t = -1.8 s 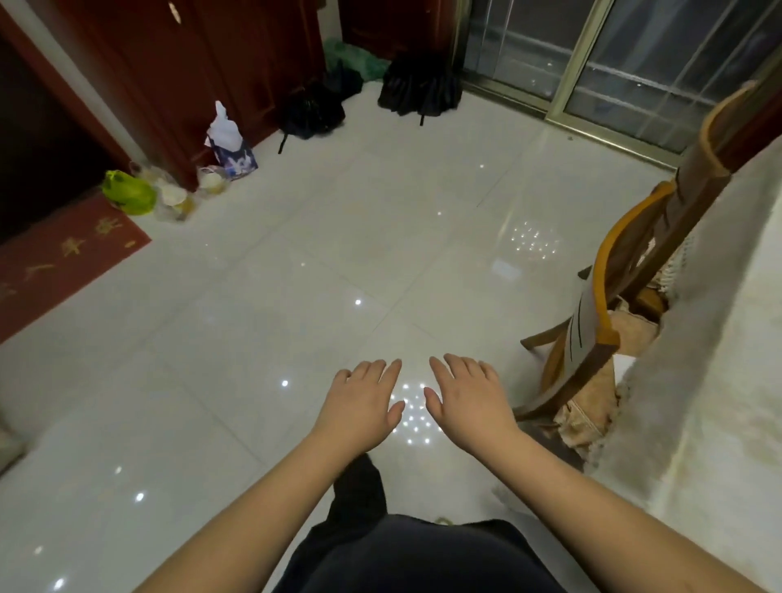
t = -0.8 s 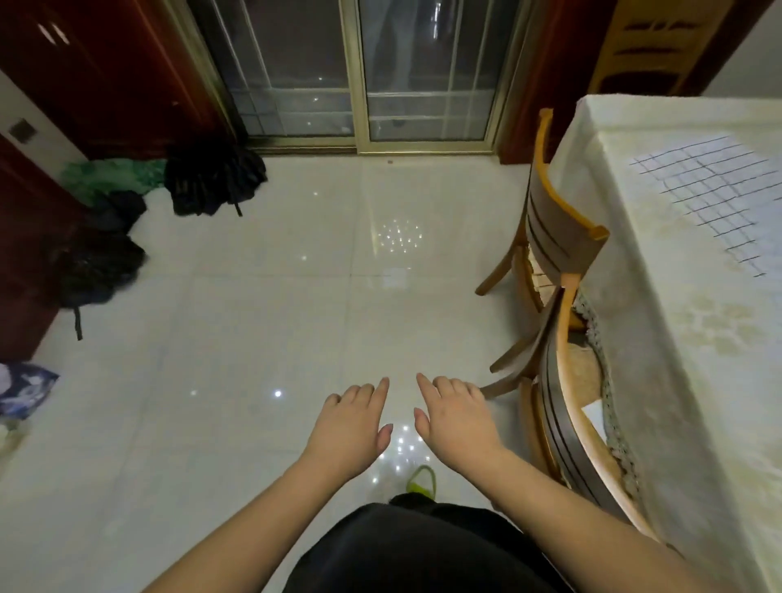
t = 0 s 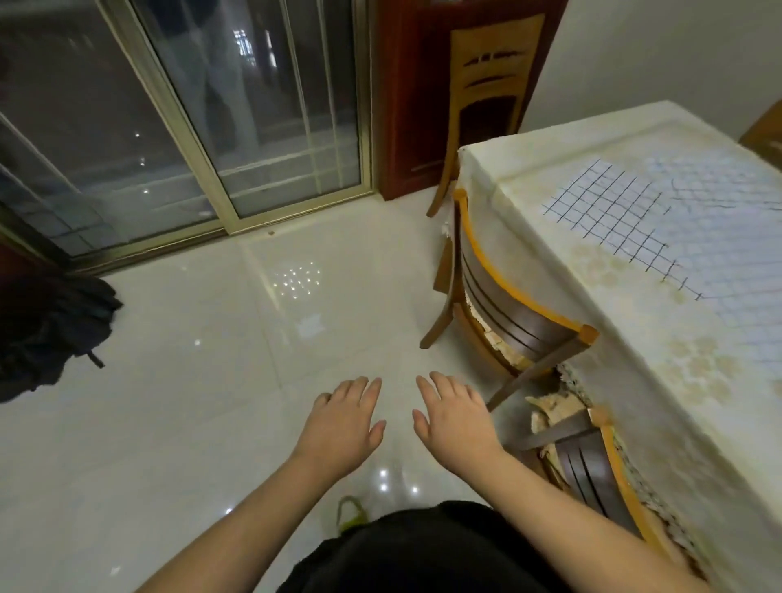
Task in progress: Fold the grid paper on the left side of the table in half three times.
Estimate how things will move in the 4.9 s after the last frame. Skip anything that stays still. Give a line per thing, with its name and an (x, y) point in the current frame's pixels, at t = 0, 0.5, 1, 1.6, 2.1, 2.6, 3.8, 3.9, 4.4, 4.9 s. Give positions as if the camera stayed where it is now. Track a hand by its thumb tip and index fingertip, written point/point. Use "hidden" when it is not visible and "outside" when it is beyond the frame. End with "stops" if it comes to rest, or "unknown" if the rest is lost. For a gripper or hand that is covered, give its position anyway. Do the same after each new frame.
white paper with black grid: (615, 216) (615, 216) (615, 216) (615, 216) (615, 216) (605, 226) (592, 268) (589, 266) (585, 268) (589, 264)
left hand: (382, 421)/(372, 385) (440, 303)/(437, 292) (524, 221)/(524, 216) (553, 204)/(571, 200) (570, 233)/(589, 227) (568, 253)/(583, 245) (587, 243)/(608, 224) (584, 243)/(600, 223) (558, 234)/(574, 230) (569, 227)/(570, 225)
right hand: (414, 406)/(421, 371) (472, 302)/(482, 295) (543, 236)/(552, 235) (575, 209)/(586, 221) (588, 229)/(597, 240) (608, 243)/(629, 249) (603, 290)/(634, 288) (601, 295)/(627, 292) (601, 290)/(620, 290) (615, 290)/(618, 294)

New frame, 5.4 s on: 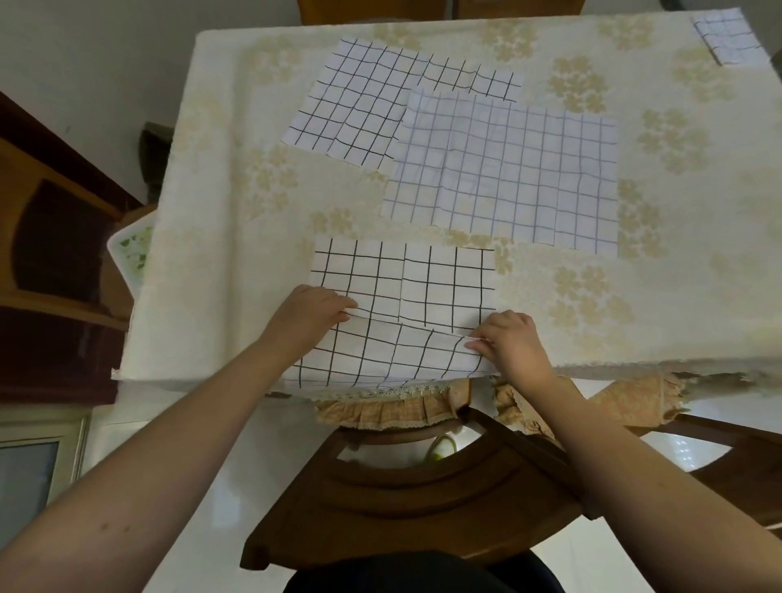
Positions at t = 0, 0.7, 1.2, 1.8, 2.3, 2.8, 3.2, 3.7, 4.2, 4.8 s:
white paper with black grid: (401, 318) (387, 244) (389, 303) (392, 305) (403, 303) (431, 293) (434, 305) (427, 307) (430, 307) (424, 315)
left hand: (340, 320)/(347, 308) (279, 263)/(296, 256) (301, 353)/(304, 334) (302, 363)/(300, 367) (337, 327)/(331, 310) (451, 328)/(456, 317) (449, 326)/(450, 318) (383, 303)/(380, 292) (397, 297)/(382, 298) (397, 300)/(386, 292)
right hand: (467, 345)/(474, 341) (496, 282)/(480, 272) (453, 371)/(442, 347) (408, 371)/(396, 339) (409, 365)/(400, 334) (493, 296)/(474, 298) (514, 302)/(498, 305) (461, 322)/(453, 303) (441, 345)/(441, 320) (467, 298)/(483, 285)

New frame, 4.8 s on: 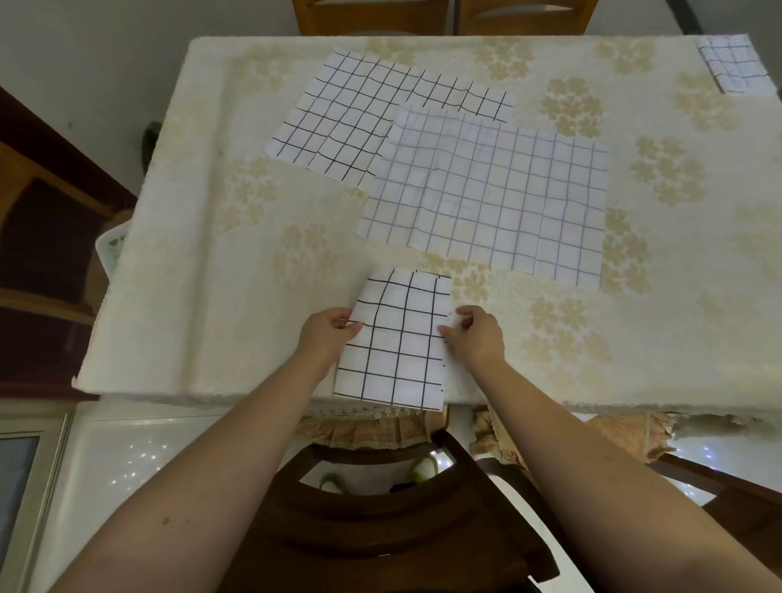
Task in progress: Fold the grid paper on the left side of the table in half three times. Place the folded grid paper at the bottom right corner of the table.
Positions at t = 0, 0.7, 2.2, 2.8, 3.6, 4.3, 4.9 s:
white paper with black grid: (397, 337) (386, 356) (373, 402) (468, 552) outside outside outside
left hand: (363, 324)/(354, 314) (338, 324)/(347, 328) (329, 382)/(330, 371) (418, 479)/(424, 462) outside outside outside
right hand: (438, 325)/(457, 311) (477, 322)/(463, 311) (414, 410)/(413, 427) outside/(526, 573) outside outside outside

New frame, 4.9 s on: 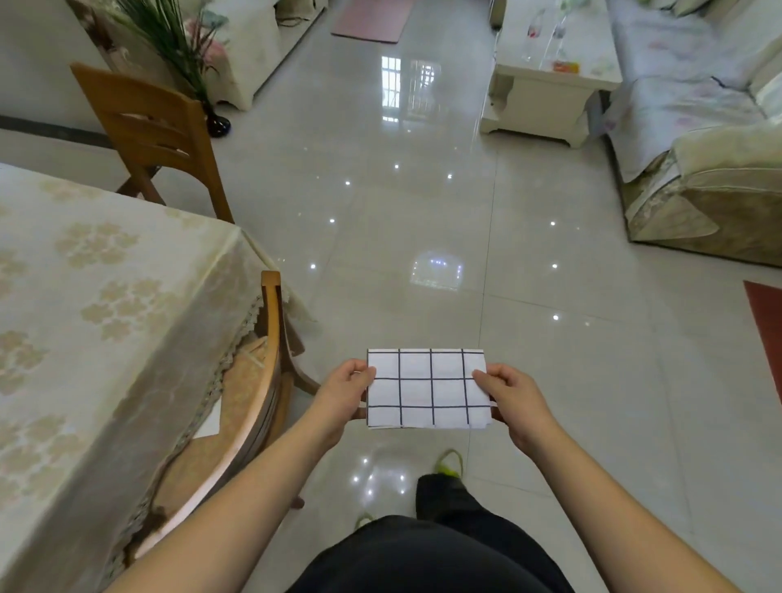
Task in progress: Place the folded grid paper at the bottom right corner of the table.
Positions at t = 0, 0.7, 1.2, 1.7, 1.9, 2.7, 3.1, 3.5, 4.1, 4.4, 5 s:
white paper with black grid: (428, 389) (430, 260) (367, 192) (323, 161) (316, 140) (258, 87) (216, 61) (190, 55) (146, 30) (108, 40) (30, 41)
left hand: (373, 368)/(376, 376) (384, 249)/(392, 258) (326, 186)/(330, 192) (284, 158)/(290, 163) (277, 138)/(283, 142) (225, 85)/(231, 92) (187, 53)/(189, 60) (160, 52)/(162, 55) (116, 20)/(122, 30) (78, 36)/(85, 43) (2, 46)/(11, 50)
right hand: (475, 373)/(471, 378) (466, 238)/(464, 243) (396, 170)/(398, 177) (346, 138)/(348, 141) (336, 119)/(336, 124) (275, 69)/(275, 71) (227, 44)/(227, 46) (201, 40)/(203, 43) (154, 23)/(157, 23) (113, 27)/(116, 30) (27, 23)/(34, 31)

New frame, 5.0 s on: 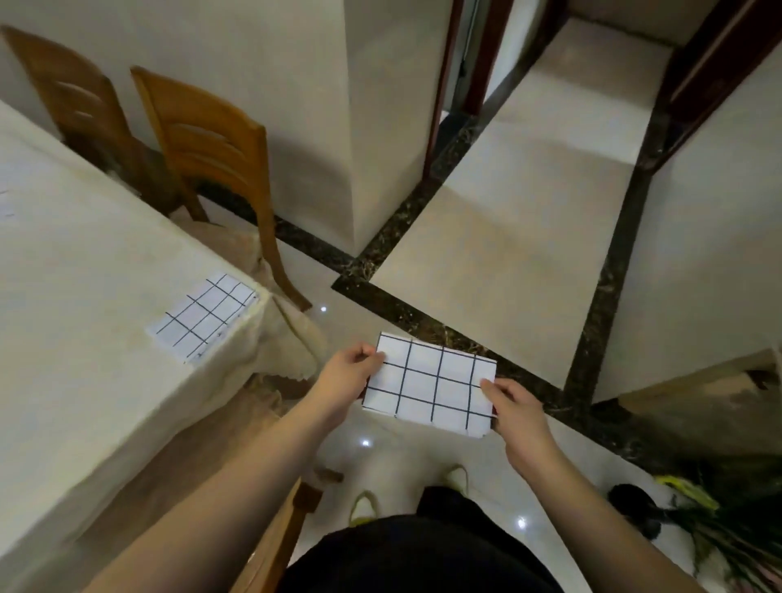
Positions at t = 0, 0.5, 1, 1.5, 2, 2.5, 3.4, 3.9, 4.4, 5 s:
white paper with black grid: (430, 385) (398, 310) (300, 304) (236, 311) (206, 317) (200, 308) (204, 318) stops
left hand: (384, 354)/(383, 366) (352, 303)/(352, 311) (254, 322)/(261, 328) (200, 342)/(195, 342) (165, 344)/(161, 350) (142, 336)/(144, 345) (198, 331)/(157, 326) (170, 316)/(140, 312) (241, 312)/(210, 313) (281, 363)/(234, 377)
right hand: (478, 380)/(475, 385) (432, 286)/(430, 292) (324, 271)/(325, 276) (256, 272)/(257, 277) (228, 284)/(233, 288) (217, 259)/(223, 262) (217, 308)/(210, 289) (224, 271)/(209, 259) (250, 286)/(232, 274) (278, 342)/(257, 341)

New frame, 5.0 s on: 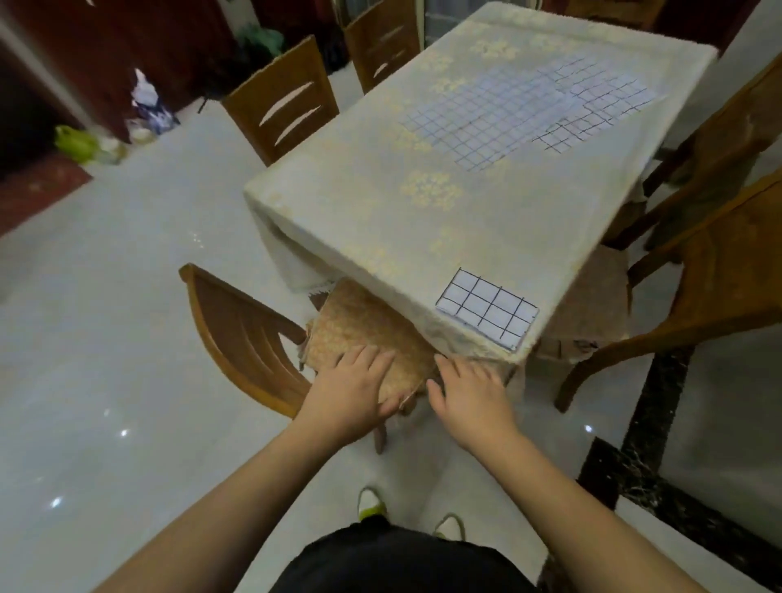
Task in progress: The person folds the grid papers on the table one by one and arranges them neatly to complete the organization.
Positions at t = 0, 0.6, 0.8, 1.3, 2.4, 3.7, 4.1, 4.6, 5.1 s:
left hand: (404, 385)/(394, 345) (126, 443)/(133, 423) (32, 469)/(55, 444) outside/(19, 385) outside/(14, 238) (123, 89)/(133, 86) (170, 80)/(177, 73) (225, 43)/(236, 39) (290, 4)/(302, 5)
right hand: (430, 379)/(439, 358) (145, 405)/(157, 384) (75, 430)/(86, 404) (65, 373)/(93, 362) (26, 225)/(48, 220) (130, 85)/(151, 95) (179, 66)/(195, 79) (239, 28)/(253, 32) outside/(308, 6)

